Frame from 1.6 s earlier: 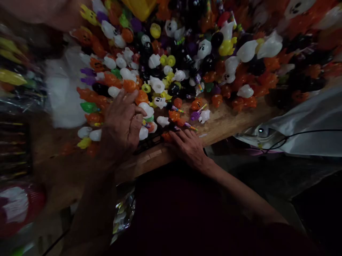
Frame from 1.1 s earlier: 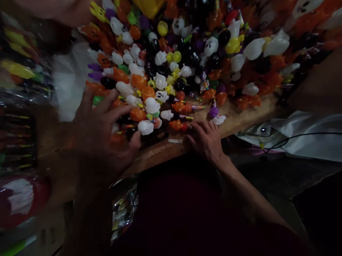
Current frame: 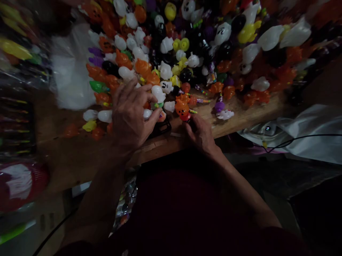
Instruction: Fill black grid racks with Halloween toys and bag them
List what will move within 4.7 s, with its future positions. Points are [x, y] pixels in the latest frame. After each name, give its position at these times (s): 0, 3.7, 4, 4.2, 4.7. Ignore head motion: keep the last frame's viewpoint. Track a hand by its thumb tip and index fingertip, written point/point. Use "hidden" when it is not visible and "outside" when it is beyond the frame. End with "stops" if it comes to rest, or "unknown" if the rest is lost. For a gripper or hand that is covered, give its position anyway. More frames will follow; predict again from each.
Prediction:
orange pumpkin toy with red collar: [182, 107] [162, 106] stops
orange pumpkin toy with hat: [184, 97] [184, 97] [184, 97] [180, 93] [209, 84]
small white figure toy: [226, 114] [201, 104] hidden hidden hidden
right hand: [184, 123]/[181, 119] [209, 108]/[205, 104] [193, 102]/[190, 97] [183, 97]/[182, 93] [202, 105]/[203, 92]

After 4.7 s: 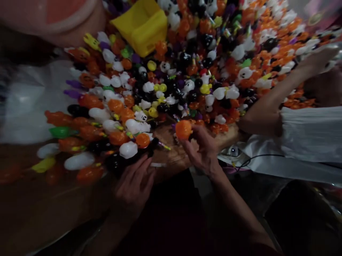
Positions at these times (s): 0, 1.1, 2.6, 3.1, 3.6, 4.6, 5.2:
orange pumpkin toy with hat: [183, 129] [171, 168] [63, 222] [90, 202] [100, 205] hidden [154, 189]
black stick toy: hidden hidden [109, 179] [114, 175] [117, 171] [107, 177] [93, 181]
left hand: [157, 169]/[155, 154] [168, 167]/[177, 161] [99, 194]/[103, 182] [118, 183]/[103, 176] [121, 185]/[112, 174] unknown
right hand: [180, 139]/[181, 128] [185, 103]/[186, 106] [124, 175]/[124, 175] [118, 177]/[121, 176] [120, 174]/[117, 172] [133, 176]/[120, 176] [154, 93]/[150, 93]

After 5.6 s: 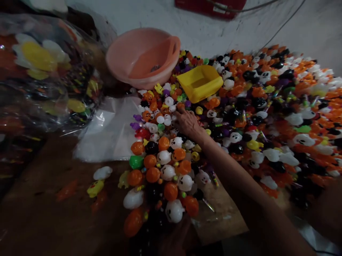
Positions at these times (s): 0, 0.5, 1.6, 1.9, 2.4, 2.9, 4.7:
orange pumpkin toy with hat: hidden hidden hidden outside [199, 254] [189, 255] hidden
left hand: [172, 232]/[189, 219] [170, 237]/[189, 225] [190, 227]/[195, 215] [177, 235]/[188, 222] [178, 221]/[188, 215] [183, 242]/[186, 219] unknown
right hand: [176, 122]/[173, 116] [192, 125]/[193, 119] [172, 116]/[168, 112] [186, 119]/[185, 114] [172, 107]/[173, 109] unknown

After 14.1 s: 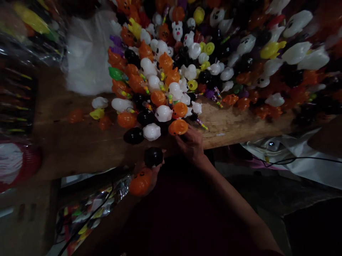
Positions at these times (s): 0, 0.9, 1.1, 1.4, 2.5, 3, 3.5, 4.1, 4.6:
orange pumpkin toy with hat: [141, 183] [140, 169] [144, 168] [151, 159] [113, 173] [176, 157] [211, 193] [171, 181] [171, 178]
white toy with black hat: [153, 157] [149, 147] [155, 152] [165, 147] [214, 131] [240, 133] hidden [196, 126] [206, 119]
orange pumpkin stick toy: [178, 127] [169, 126] [167, 125] [167, 129] stops
left hand: [157, 156]/[159, 152] [164, 158]/[170, 151] [168, 160]/[171, 155] [175, 162]/[171, 162] [169, 150]/[172, 142] [194, 158]/[198, 152] [209, 187]/[222, 183] [174, 167]/[186, 165] [175, 166]/[186, 163]
right hand: [174, 133]/[171, 135] [165, 131]/[165, 133] [166, 131]/[166, 131] [173, 160]/[171, 153] [206, 141]/[202, 139] [221, 140]/[212, 136] [239, 158]/[235, 144] [181, 129]/[180, 133] [185, 124]/[183, 126]

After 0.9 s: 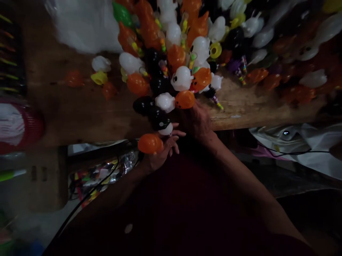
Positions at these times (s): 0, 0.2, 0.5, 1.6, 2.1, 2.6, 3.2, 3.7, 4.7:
orange pumpkin toy with hat: [150, 144] [154, 143] [161, 135] [133, 136] [192, 134] [223, 173] [182, 158] [182, 156] [188, 138]
white toy with black hat: [161, 122] [166, 128] [179, 123] [235, 110] [268, 115] hidden [215, 103] [230, 95] [201, 96]
left hand: [178, 135]/[181, 129] [181, 137]/[182, 134] [187, 140]/[181, 141] [195, 120]/[195, 113] [211, 137]/[214, 132] [222, 167]/[236, 165] [185, 146]/[199, 145] [187, 145]/[199, 143] [199, 144]/[207, 140]
right hand: [178, 106]/[177, 110] [179, 107]/[178, 107] [187, 138]/[184, 131] [224, 121]/[218, 120] [244, 121]/[231, 117] [263, 141]/[259, 127] [196, 106]/[194, 111] [202, 100]/[199, 103] [205, 110]/[202, 107]

